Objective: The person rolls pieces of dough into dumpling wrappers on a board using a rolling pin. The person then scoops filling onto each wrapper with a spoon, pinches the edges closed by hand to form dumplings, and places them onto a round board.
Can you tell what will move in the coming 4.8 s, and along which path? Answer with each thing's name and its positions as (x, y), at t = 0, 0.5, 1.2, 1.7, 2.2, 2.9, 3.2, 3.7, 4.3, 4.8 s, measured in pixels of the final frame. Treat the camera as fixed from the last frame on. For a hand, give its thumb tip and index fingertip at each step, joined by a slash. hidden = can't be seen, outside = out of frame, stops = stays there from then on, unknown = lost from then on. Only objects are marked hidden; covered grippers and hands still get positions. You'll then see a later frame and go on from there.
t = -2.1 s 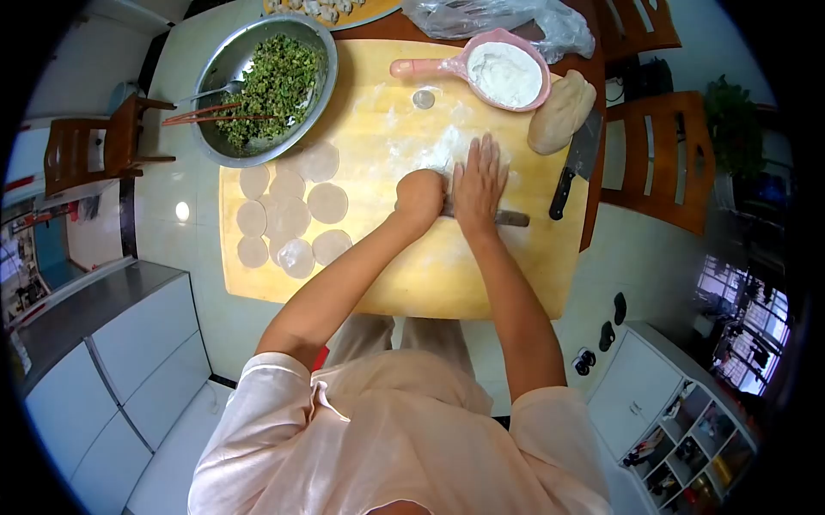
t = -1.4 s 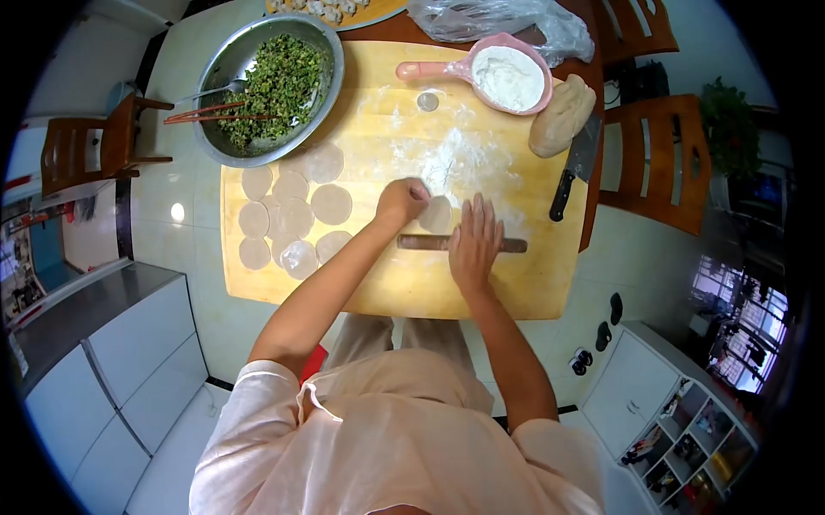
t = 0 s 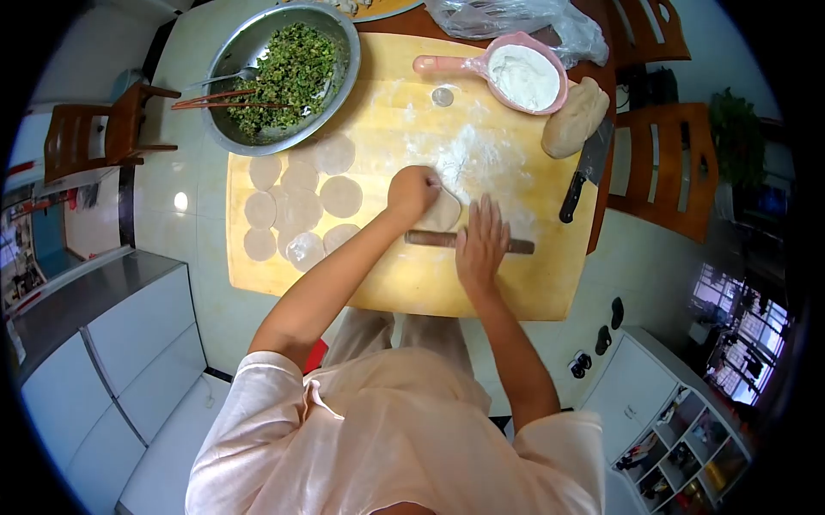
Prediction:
wooden rolling pin: (469, 242) (468, 241) (475, 224) (466, 241) (504, 219) (507, 208) (501, 219) (496, 215) (487, 201) (485, 200)
round dough wrapper: (441, 210) (442, 208) (441, 199) (381, 151) stops
round dough wrapper: (442, 97) (442, 97) (442, 97) (442, 97) (446, 93) (475, 192) (474, 197) (471, 197) hidden hidden
left hand: (434, 187)/(435, 187) (435, 190)/(435, 191) (432, 198)/(429, 193) (393, 166)/(398, 162) (446, 97)/(447, 91) (469, 194)/(469, 191) (472, 197)/(466, 191) (464, 197)/(460, 193) (469, 185)/(465, 186) (462, 186)/(460, 183)
right hand: (462, 230)/(476, 205) (459, 233)/(475, 205) (462, 195)/(475, 168) (450, 250)/(456, 220) (501, 231)/(501, 210) (496, 171)/(507, 146) (492, 192)/(504, 166) (489, 186)/(500, 160) (481, 168)/(495, 142) (480, 163)/(494, 138)

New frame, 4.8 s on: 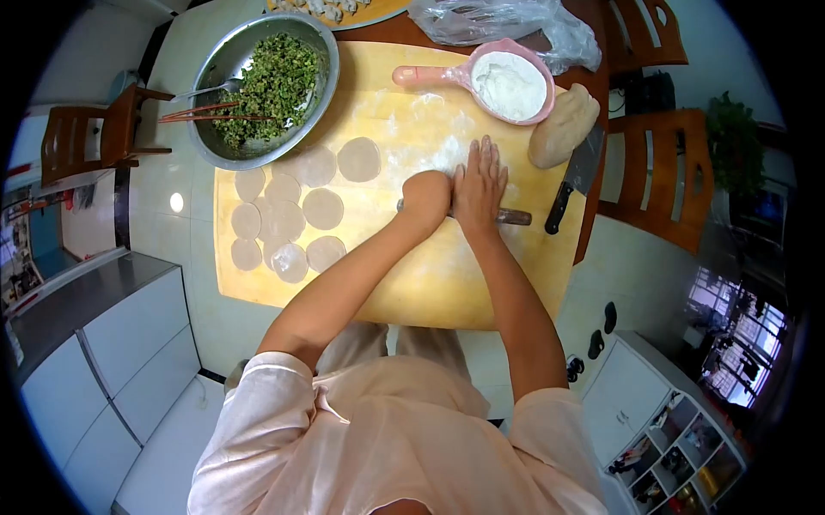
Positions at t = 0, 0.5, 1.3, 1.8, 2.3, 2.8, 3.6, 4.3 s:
wooden rolling pin: (465, 212) (467, 213) (458, 238) (456, 238) (456, 235) (455, 238) (457, 234) (456, 263)
round dough wrapper: hidden hidden (429, 213) (430, 211) (426, 213) (419, 210) (423, 214) (407, 207)
left hand: (443, 198)/(441, 195) (437, 196)/(435, 195) (419, 206)/(421, 202) (416, 207)/(417, 204) (413, 209)/(414, 205) (402, 208)/(403, 204) (413, 203)/(413, 201) (396, 228)/(398, 221)
right hand: (462, 175)/(476, 149) (460, 169)/(474, 144) (453, 219)/(463, 191) (449, 220)/(459, 193) (449, 213)/(459, 185) (448, 222)/(458, 192) (439, 213)/(454, 185) (452, 273)/(453, 254)

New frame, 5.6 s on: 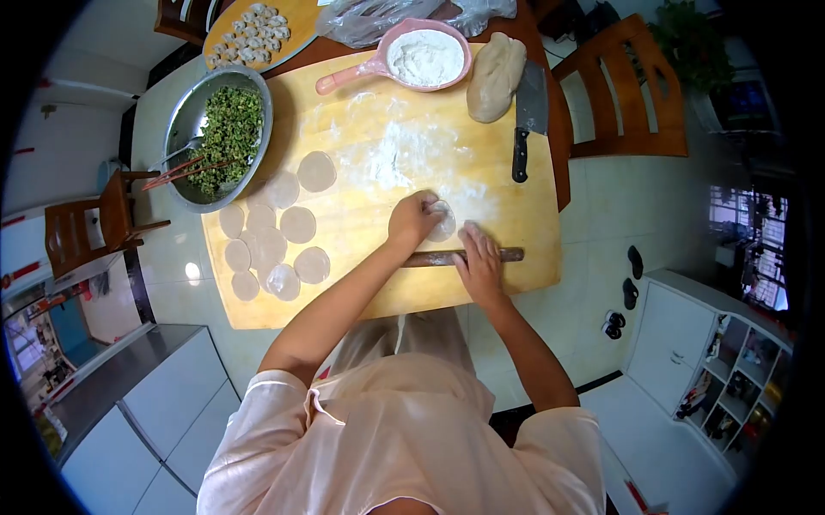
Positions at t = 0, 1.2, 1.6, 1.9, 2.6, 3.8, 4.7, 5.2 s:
wooden rolling pin: (460, 257) (459, 245) (457, 261) (458, 228) (448, 219) (452, 190) stops
round dough wrapper: (438, 220) (436, 225) (426, 220) (431, 216) (245, 291) (113, 193) (175, 92) (183, 91)
metal spoon: (181, 151) (181, 151) (181, 151) (181, 151) (181, 151) (181, 151) (198, 116) (184, 141)
pair of red-brown chopsticks: (179, 173) (179, 173) (179, 173) (179, 173) (179, 173) (194, 184) (209, 216) (209, 216)
left hand: (433, 215)/(431, 201) (425, 221)/(424, 217) (413, 216)/(414, 215) (425, 218)/(418, 214) (238, 289)/(247, 281) (109, 190)/(118, 180) (177, 84)/(188, 86) (186, 84)/(196, 88)
right hand: (457, 255)/(463, 231) (453, 227)/(464, 201) (447, 261)/(460, 235) (443, 198)/(455, 173) (394, 223)/(391, 204) (145, 228)/(142, 209) (163, 105)/(164, 97) (154, 131)/(156, 121)

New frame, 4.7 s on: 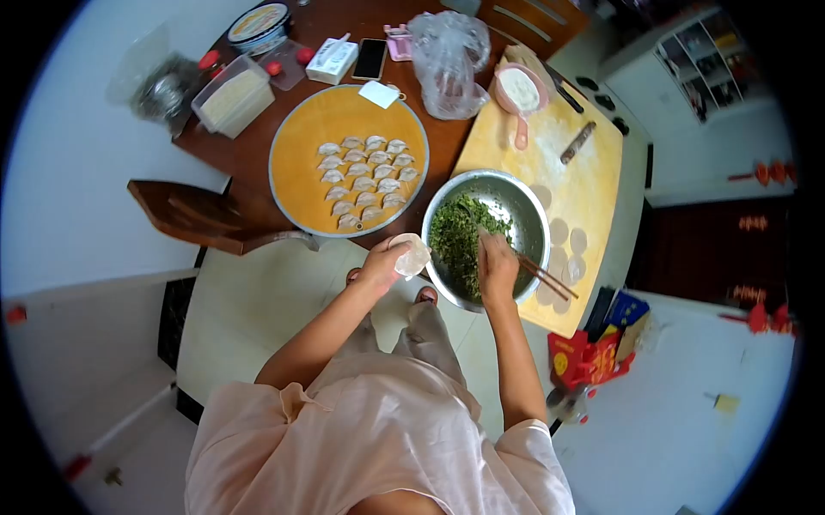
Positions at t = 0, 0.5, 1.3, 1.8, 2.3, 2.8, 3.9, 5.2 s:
round dough wrapper: (409, 255) (404, 251) (418, 232) (416, 221) (472, 236) (483, 245) (488, 238) (512, 265)
metal spoon: (482, 233) (472, 269) (463, 290) (446, 281) (487, 275) (477, 278) (476, 282) (474, 271)
left hand: (409, 245)/(416, 237) (405, 241)/(412, 237) (423, 224)/(429, 225) (423, 212)/(429, 212) (475, 213)/(483, 220) (481, 221)/(493, 233) (489, 217)/(496, 225) (497, 272)/(519, 259)
right hand: (482, 242)/(482, 234) (476, 278)/(479, 264) (468, 293)/(471, 282) (455, 290)/(455, 281) (504, 300)/(503, 286) (476, 308)/(488, 294) (481, 295)/(498, 283) (505, 272)/(541, 249)

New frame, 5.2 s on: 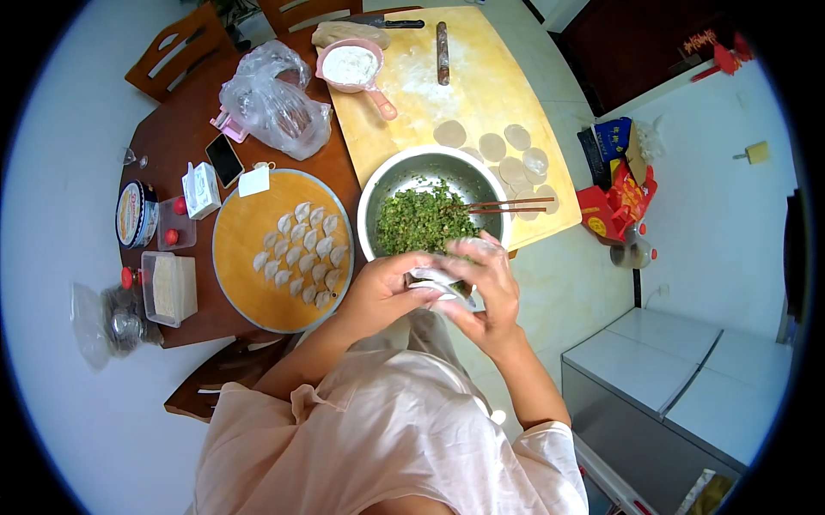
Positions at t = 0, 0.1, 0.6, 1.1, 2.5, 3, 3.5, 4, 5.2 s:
round dough wrapper: (438, 286) (446, 294) (440, 293) (474, 308) hidden hidden (284, 197) (288, 199) (291, 201)
round dough wrapper: (545, 200) (545, 200) (545, 200) (545, 200) (545, 200) (545, 200) (545, 200) (545, 200) (559, 236)
left hand: (433, 297)/(445, 266) (430, 304)/(448, 273) (448, 311)/(461, 284) (489, 350)/(499, 275) (366, 336)/(369, 332) (328, 311)/(331, 305) (282, 196)/(282, 194) (287, 203)/(288, 198) (517, 244)/(520, 204)
right hand: (434, 301)/(447, 258) (436, 315)/(451, 240) (452, 305)/(438, 260) (512, 297)/(474, 248) (354, 333)/(336, 305) (320, 303)/(310, 289) (394, 263)/(392, 245) (506, 255)/(500, 247) (561, 237)/(565, 238)

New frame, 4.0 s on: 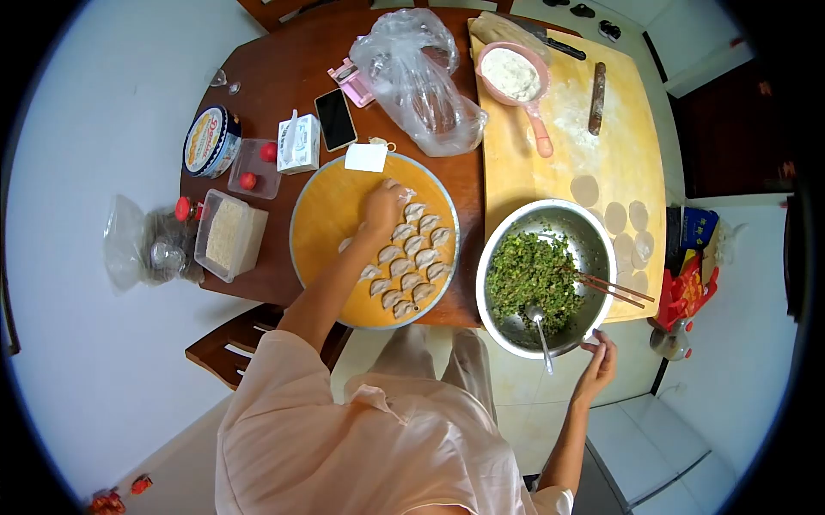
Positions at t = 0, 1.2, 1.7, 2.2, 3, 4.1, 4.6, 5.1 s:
round dough wrapper: (637, 283) (648, 342) (511, 287) (480, 296) (483, 287) (556, 306) (556, 306) (543, 285)
metal spoon: (541, 337) hidden (550, 343) (581, 345) (542, 349) (586, 344) (569, 342) (570, 337)
left hand: (402, 200)/(405, 194) (622, 345)/(640, 311) (518, 292)/(525, 273) (478, 287)/(488, 278) (482, 277)/(492, 269) (543, 289)/(562, 287) (541, 285)/(567, 290) (530, 263)/(556, 265)
right hand: (603, 344)/(600, 333) (650, 343)/(651, 345) (546, 377)/(560, 357) (578, 359)/(582, 342) (555, 361)/(545, 355) (576, 378)/(586, 363) (561, 373)/(573, 359) (578, 360)/(575, 348)

